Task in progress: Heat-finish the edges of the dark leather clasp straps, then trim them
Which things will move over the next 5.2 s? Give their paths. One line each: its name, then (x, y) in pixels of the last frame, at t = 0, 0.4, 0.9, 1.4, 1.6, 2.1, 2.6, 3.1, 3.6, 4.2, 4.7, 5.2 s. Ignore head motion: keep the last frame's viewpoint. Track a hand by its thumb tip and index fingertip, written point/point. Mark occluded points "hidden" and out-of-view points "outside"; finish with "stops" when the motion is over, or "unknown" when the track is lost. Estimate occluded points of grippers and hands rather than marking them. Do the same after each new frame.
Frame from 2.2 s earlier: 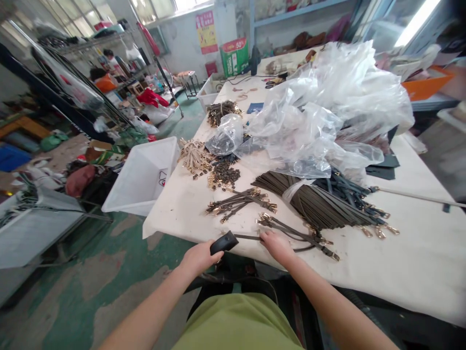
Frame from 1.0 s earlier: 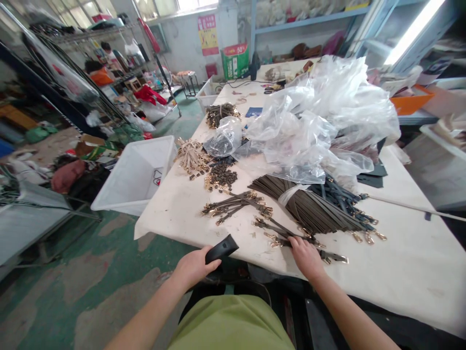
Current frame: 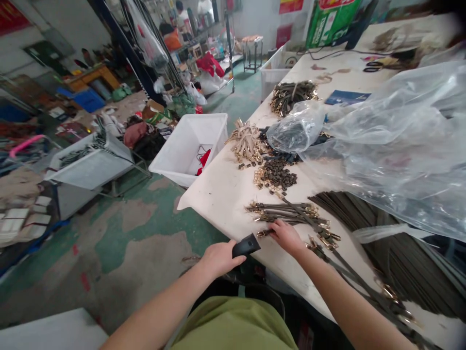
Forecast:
black handheld electric trimmer: (245, 247) (266, 231) (280, 234) (267, 238) (261, 241) (247, 244) (243, 248) (242, 253) (264, 243) (264, 248) (263, 241) (262, 244)
dark leather strap with gold clasps: (285, 225) (295, 226) (301, 228) (298, 225) (294, 227) (290, 227) (287, 231) (280, 233) (292, 232) stops
left hand: (244, 258)/(236, 250) (269, 242)/(258, 235) (281, 242)/(267, 233) unknown
right hand: (273, 233)/(271, 228) (278, 228)/(276, 226) (283, 227)/(278, 226) (283, 227)/(279, 226) (280, 229)/(278, 227) (277, 232)/(275, 227) (274, 241)/(271, 237) (259, 246)/(255, 243) (277, 238)/(274, 236) stops

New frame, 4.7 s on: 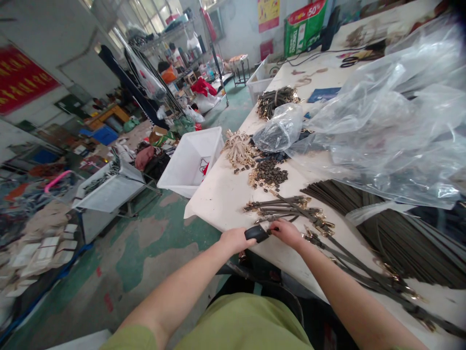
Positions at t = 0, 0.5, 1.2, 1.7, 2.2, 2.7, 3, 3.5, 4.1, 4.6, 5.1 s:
black handheld electric trimmer: (256, 233) (254, 236) (238, 237) (233, 238) (232, 239) (233, 242) (232, 242) (230, 244) (237, 238) (247, 227) (236, 227)
dark leather strap with gold clasps: hidden hidden (277, 216) (277, 221) (277, 220) (273, 224) (274, 230) (271, 233) (276, 230) stops
left hand: (254, 244)/(245, 239) (255, 244)/(248, 240) (236, 247)/(231, 241) (230, 247)/(226, 244) (229, 248)/(225, 246) (231, 252)/(226, 249) (229, 252)/(226, 249) (226, 252)/(224, 250) (238, 243)/(231, 240) (246, 237)/(238, 233) (234, 233)/(229, 227)
right hand: (273, 231)/(271, 230) (272, 230)/(271, 230) (261, 224)/(257, 220) (260, 227)/(256, 224) (254, 226)/(255, 224) (249, 233)/(252, 230) (246, 230)/(249, 229) (241, 231)/(245, 226) (258, 231)/(258, 229) (261, 230)/(259, 227) (262, 230)/(259, 227)

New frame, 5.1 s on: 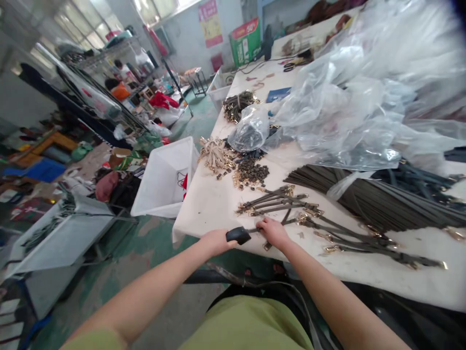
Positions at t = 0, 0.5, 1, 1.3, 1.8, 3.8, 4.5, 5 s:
black handheld electric trimmer: (237, 235) (228, 235) (245, 233) (253, 232) (248, 255) hidden outside outside
left hand: (237, 242)/(229, 238) (225, 244)/(220, 235) unknown
right hand: (262, 230)/(258, 228) (262, 230)/(258, 228) (265, 227)/(262, 224) (266, 228)/(263, 224) (284, 260)/(281, 246) unknown

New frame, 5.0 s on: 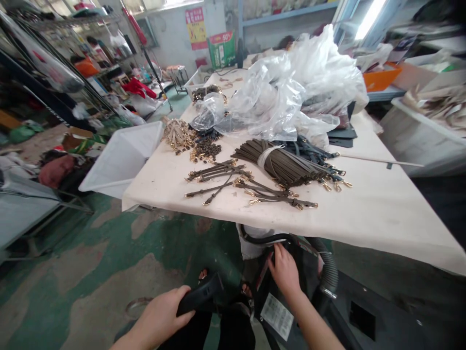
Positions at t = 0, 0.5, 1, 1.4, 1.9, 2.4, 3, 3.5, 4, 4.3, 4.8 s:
black handheld electric trimmer: (201, 295) (193, 289) (192, 287) (194, 282) (192, 246) (215, 256) (222, 272) (229, 305) (213, 280) (204, 266) (182, 242)
black machine with hose and white label: (346, 316) (315, 299) (320, 302) (326, 306) (351, 333) (348, 343) outside outside outside (357, 338) (346, 304)
left hand: (189, 311)/(192, 295) (184, 306)/(185, 294) (183, 305)/(184, 293) (185, 300)/(187, 284) (182, 255)/(186, 244) (195, 262)/(206, 249) (212, 287)/(212, 274) (218, 326)/(217, 305) (201, 293)/(201, 281) (190, 278)/(192, 267) (169, 253)/(171, 245)
right hand: (275, 259)/(277, 246) (282, 250)/(288, 245) (285, 265)/(290, 256) (290, 263)/(295, 256) (290, 262)/(294, 254) (290, 264)/(295, 253) outside outside (290, 339)/(278, 333) (282, 297)/(273, 292) (270, 263)/(266, 260)

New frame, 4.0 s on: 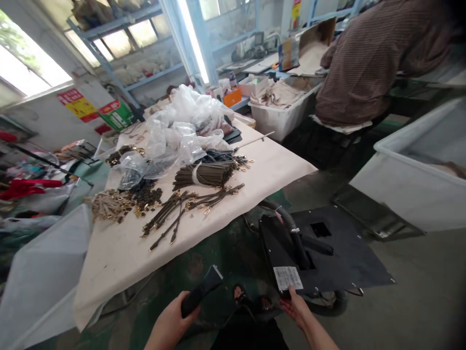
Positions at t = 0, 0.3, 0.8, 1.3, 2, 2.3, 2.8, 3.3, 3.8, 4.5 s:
black handheld electric trimmer: (202, 291) (189, 288) (162, 289) (110, 290) (120, 271) (127, 259) (133, 240) (121, 258) (117, 276) (119, 287)
black machine with hose and white label: (320, 251) (302, 243) (284, 230) (233, 223) hidden hidden hidden hidden hidden hidden
left hand: (196, 309)/(194, 301) (181, 306)/(181, 298) (154, 306)/(153, 301) (103, 305)/(107, 301) (117, 280)/(117, 279) (127, 262)/(125, 267) (130, 248)/(129, 251) (119, 263)/(116, 267) (112, 286)/(111, 291) (114, 298)/(115, 301)
right hand: (288, 285)/(283, 290) (268, 262)/(264, 265) (247, 246)/(245, 247) (188, 258)/(193, 254) (164, 237)/(163, 237) (155, 241)/(155, 241) (158, 236)/(156, 237) (160, 234)/(160, 236) (154, 246)/(155, 241) (154, 248)/(153, 248)

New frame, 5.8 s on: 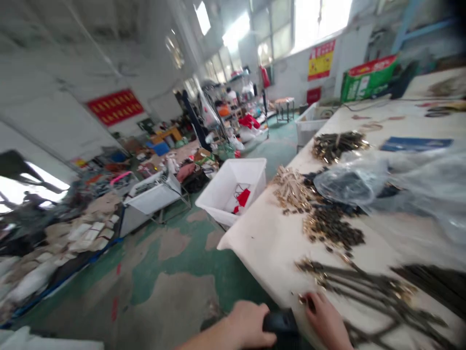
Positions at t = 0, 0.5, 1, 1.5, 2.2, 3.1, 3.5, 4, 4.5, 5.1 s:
black handheld electric trimmer: (280, 323) (281, 313) (282, 305) (290, 297) (284, 298) (299, 290) (306, 286) (341, 295) (309, 280) (294, 298)
dark leather strap with gold clasps: (341, 322) (344, 319) (347, 316) (349, 317) (359, 329) stops
dark leather strap with gold clasps: hidden hidden (356, 291) (356, 291) (356, 291) (373, 306) (370, 304) (389, 314) (381, 310) (364, 319)

